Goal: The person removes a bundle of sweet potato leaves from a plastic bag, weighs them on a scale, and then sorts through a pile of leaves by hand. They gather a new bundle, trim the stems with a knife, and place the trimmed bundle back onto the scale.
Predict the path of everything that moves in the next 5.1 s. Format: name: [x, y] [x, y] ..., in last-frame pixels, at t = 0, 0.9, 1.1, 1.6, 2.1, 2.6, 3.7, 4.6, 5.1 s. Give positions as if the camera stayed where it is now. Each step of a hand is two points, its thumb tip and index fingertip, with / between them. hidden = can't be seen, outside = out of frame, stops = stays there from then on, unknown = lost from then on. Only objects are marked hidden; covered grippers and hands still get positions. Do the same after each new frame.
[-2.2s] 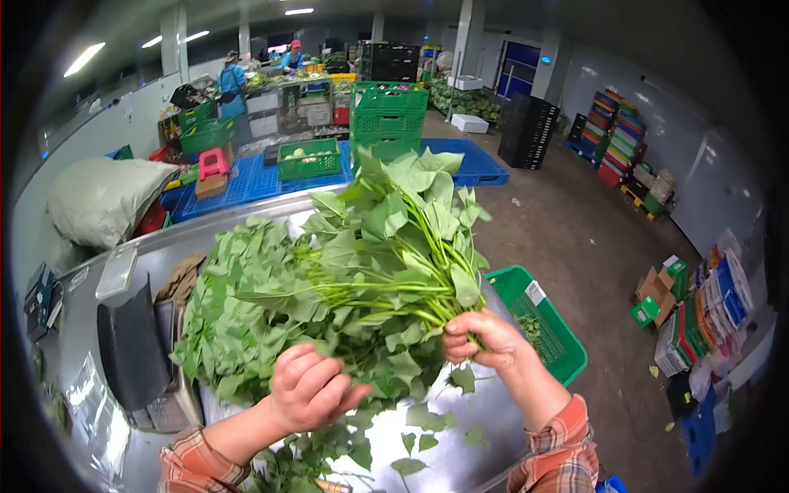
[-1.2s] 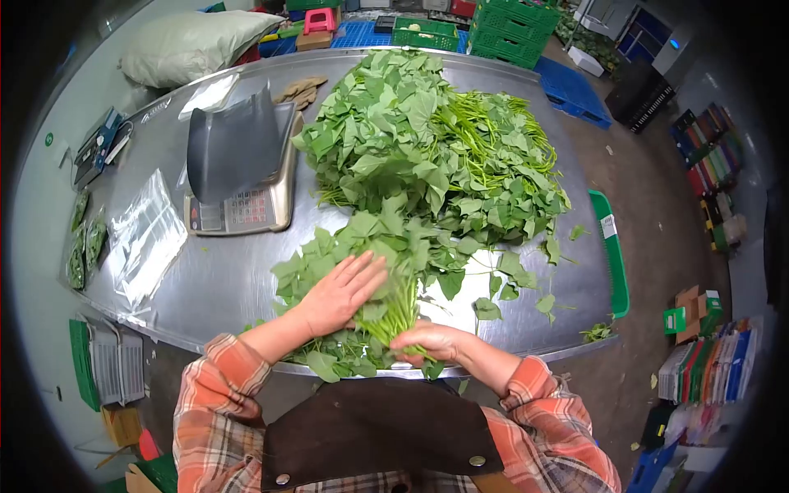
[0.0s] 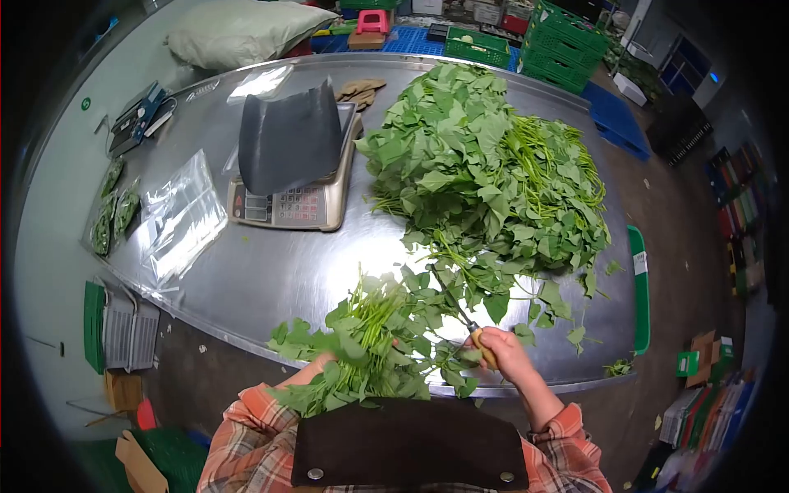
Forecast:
bunch of sweet potato leaves: [357, 345] [362, 349] [365, 350] [376, 318] [374, 330] [347, 320] [345, 337] [337, 332] [350, 322]
knife with wooden handle: [469, 324] [472, 302] [431, 292] [472, 325] [472, 325] hidden hidden hidden hidden
left hand: [344, 374]/[377, 351] [376, 351]/[381, 337] [387, 341]/[389, 318] [379, 307]/[381, 278] [343, 305]/[361, 306] [348, 293]/[361, 272] [346, 374]/[351, 338] [343, 363]/[345, 339] [352, 355]/[359, 316]
right hand: [478, 337]/[471, 332] [469, 297]/[469, 281] [447, 300]/[447, 289] [404, 335]/[416, 281] [418, 319]/[427, 298] [364, 342]/[373, 290] [394, 298]/[387, 295] [456, 234]/[448, 234] [413, 310]/[420, 309]

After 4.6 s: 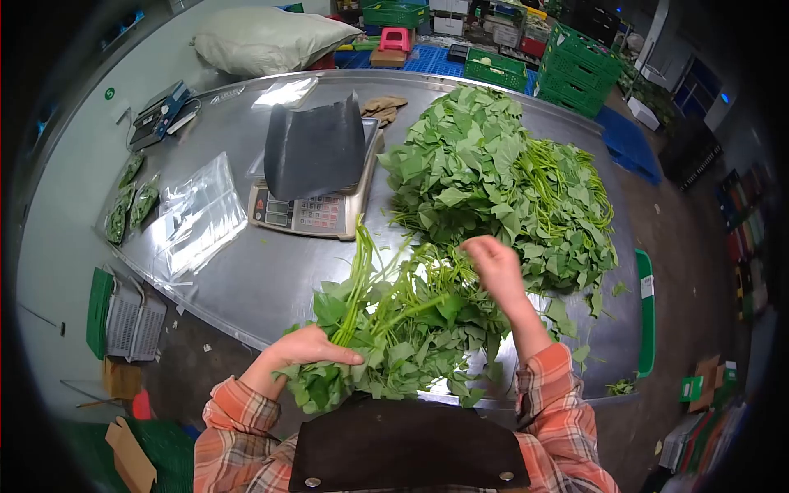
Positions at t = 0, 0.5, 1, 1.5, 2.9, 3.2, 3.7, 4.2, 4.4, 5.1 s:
bunch of sweet potato leaves: [351, 333] [365, 323] [340, 312] [367, 317] [347, 333] [374, 320] [383, 330] [367, 325] [378, 332] [350, 329]
left hand: [355, 362]/[358, 341] [365, 355]/[374, 319] [346, 339]/[355, 312] [351, 349]/[369, 319] [345, 361]/[363, 343] [379, 351]/[392, 326] [374, 359]/[386, 340] [365, 361]/[384, 334] [365, 363]/[388, 336] [345, 334]/[376, 326]
right hand: [470, 246]/[462, 246] [426, 315]/[433, 315] [522, 255]/[525, 256] [473, 290]/[467, 282] [509, 250]/[505, 254] [394, 318]/[398, 309] [436, 294]/[433, 278] [513, 240]/[502, 243] [458, 284]/[453, 277] [455, 315]/[472, 267]

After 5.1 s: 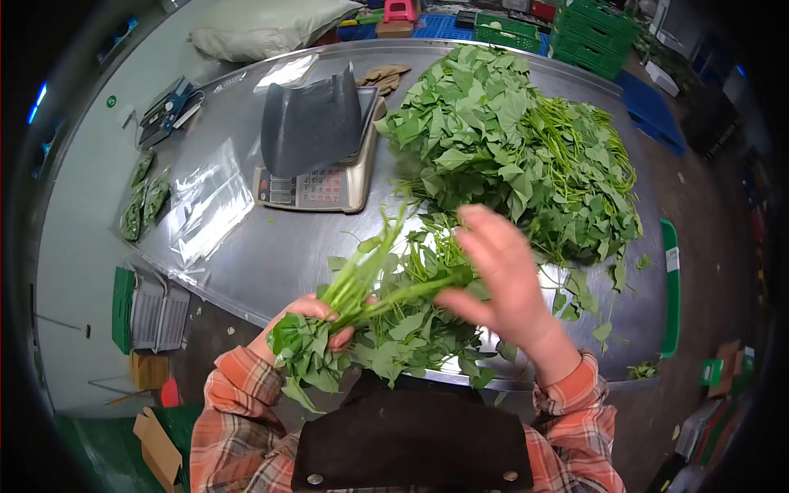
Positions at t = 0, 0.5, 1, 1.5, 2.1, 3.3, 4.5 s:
bunch of sweet potato leaves: [339, 308] [275, 292] [337, 251] [316, 234] [324, 242] [265, 200] [289, 104]
bunch of sweet potato leaves: hidden [311, 252] [311, 252] [311, 252] [311, 252] [311, 252] [382, 299]
left hand: [332, 314]/[369, 304] [282, 263]/[305, 261] [324, 285]/[339, 296] [337, 276]/[342, 269] [331, 278]/[340, 276] [290, 234]/[291, 242] [379, 281]/[383, 282]
right hand: [445, 293]/[460, 237] [305, 344]/[309, 335] [337, 296]/[335, 298] [327, 284]/[341, 290] [323, 281]/[326, 279] [347, 328]/[351, 306] [412, 298]/[423, 287]

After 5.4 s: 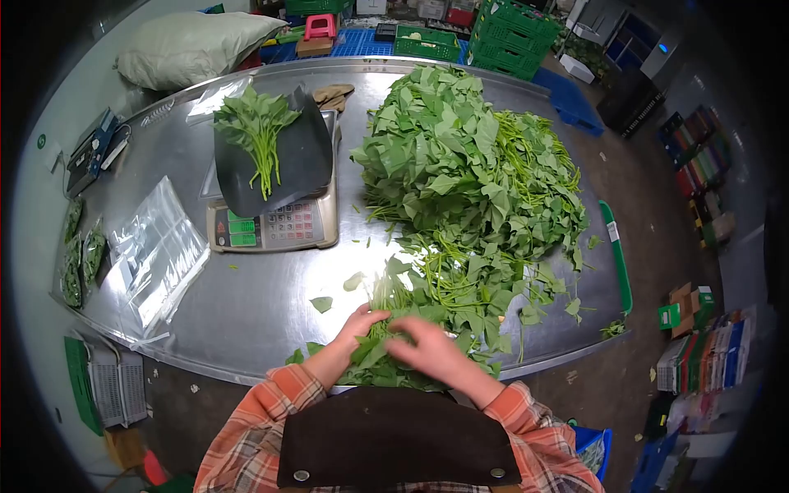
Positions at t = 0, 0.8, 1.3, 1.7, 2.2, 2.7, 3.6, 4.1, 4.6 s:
bunch of sweet potato leaves: [385, 339] [356, 329] [380, 307] [371, 316] [341, 353] [354, 349] [361, 367] [359, 363] [350, 363]
left hand: [385, 312]/[381, 306] [345, 317]/[355, 283] [375, 289]/[367, 250] [372, 336]/[368, 297] [324, 368]/[334, 329] [324, 379]/[349, 333] [335, 390]/[378, 347] [328, 385]/[358, 340] [312, 377]/[342, 336]
right hand: [390, 347]/[399, 331] [414, 349]/[419, 335] [361, 326]/[381, 274] [391, 295]/[393, 274] [488, 263]/[490, 259] [412, 330]/[402, 323] [419, 359]/[401, 326] [498, 267]/[475, 265] [476, 311]/[457, 266]

